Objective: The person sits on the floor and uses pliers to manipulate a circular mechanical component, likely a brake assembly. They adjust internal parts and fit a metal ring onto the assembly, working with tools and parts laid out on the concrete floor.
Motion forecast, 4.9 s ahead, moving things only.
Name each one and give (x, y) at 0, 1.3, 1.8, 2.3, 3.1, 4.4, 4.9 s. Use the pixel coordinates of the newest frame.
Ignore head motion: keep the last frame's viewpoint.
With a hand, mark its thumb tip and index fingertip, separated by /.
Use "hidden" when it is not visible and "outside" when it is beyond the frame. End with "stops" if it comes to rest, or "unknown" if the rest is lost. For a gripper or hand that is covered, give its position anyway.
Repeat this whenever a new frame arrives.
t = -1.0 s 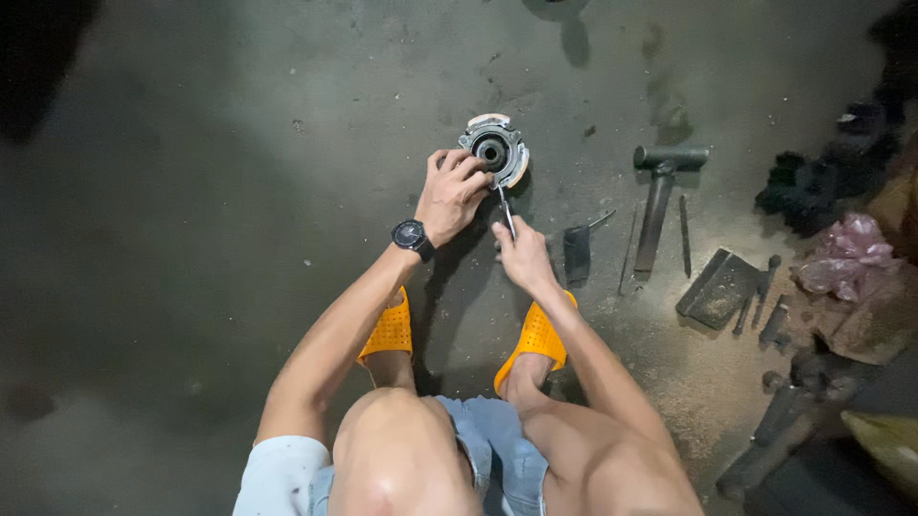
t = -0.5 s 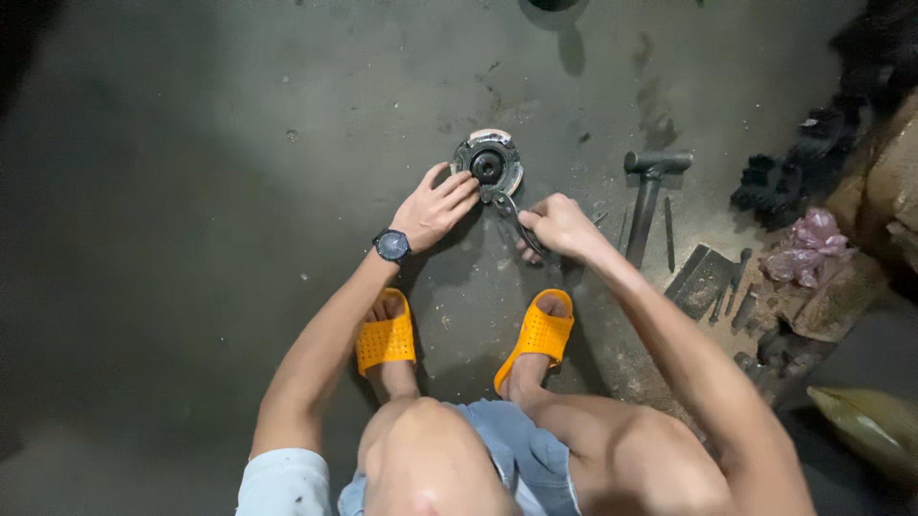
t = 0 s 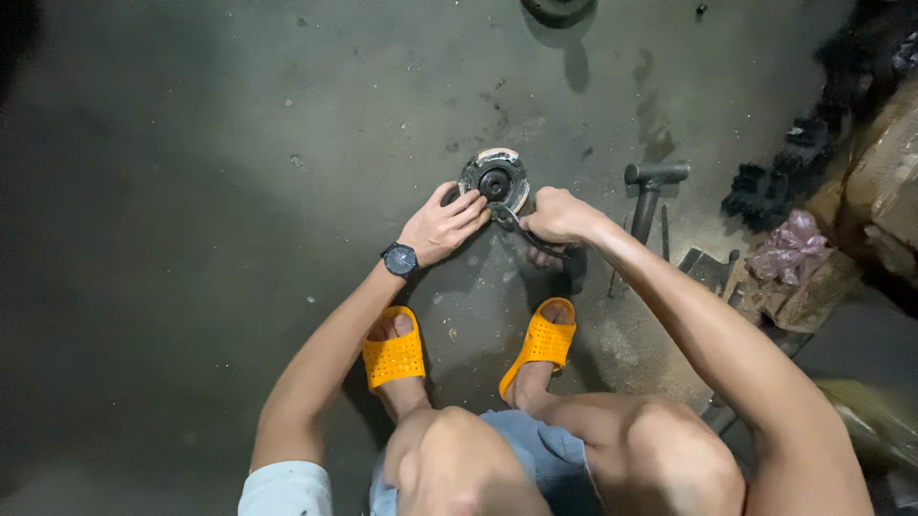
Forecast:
round metal brake shoe assembly: (495, 183) (495, 181) (496, 183) (517, 190) stops
dark metal pliers: (521, 229) (508, 222) (514, 225) (587, 273) (545, 240) (529, 230) (571, 304)
left hand: (477, 223)/(490, 212) (478, 218)/(488, 211) (479, 220)/(489, 213) (498, 231)/(542, 177) (495, 225)/(509, 216) (498, 221)/(509, 216) (538, 228)/(513, 162)
right hand: (521, 214)/(541, 219) (514, 215)/(530, 227) (518, 216)/(536, 225) (579, 275)/(587, 286) (534, 226)/(545, 259) (531, 220)/(543, 230) (556, 309)/(561, 315)

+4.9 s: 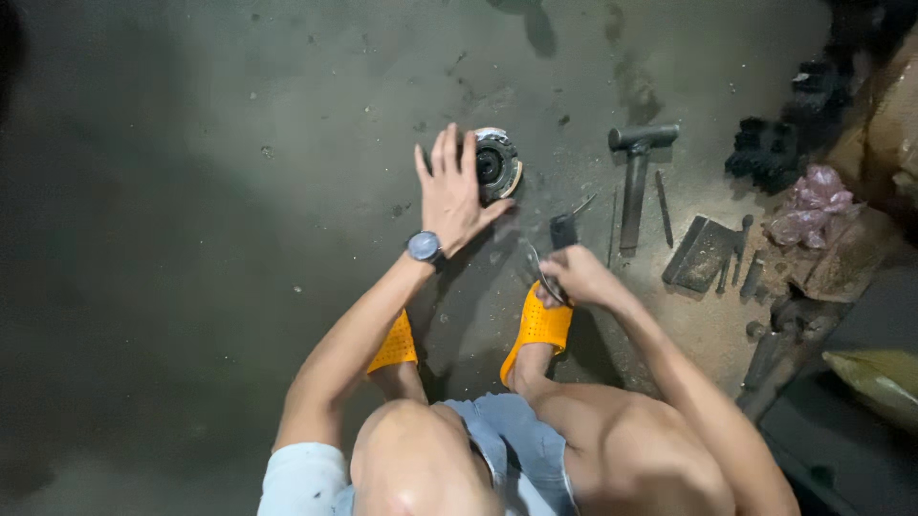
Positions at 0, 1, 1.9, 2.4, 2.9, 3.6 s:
dark metal pliers: (544, 274) (515, 207) (501, 200) (498, 195) (510, 199) (580, 199)
left hand: (510, 200)/(473, 133) (465, 200)/(474, 188) (467, 196)/(475, 187) (466, 194)/(477, 185) (458, 201)/(470, 190) (466, 208)/(487, 189)
right hand: (527, 279)/(537, 287) (515, 176)/(526, 203) (504, 184)/(523, 197) (500, 196)/(517, 203) (521, 207)/(523, 210) (581, 213)/(583, 207)

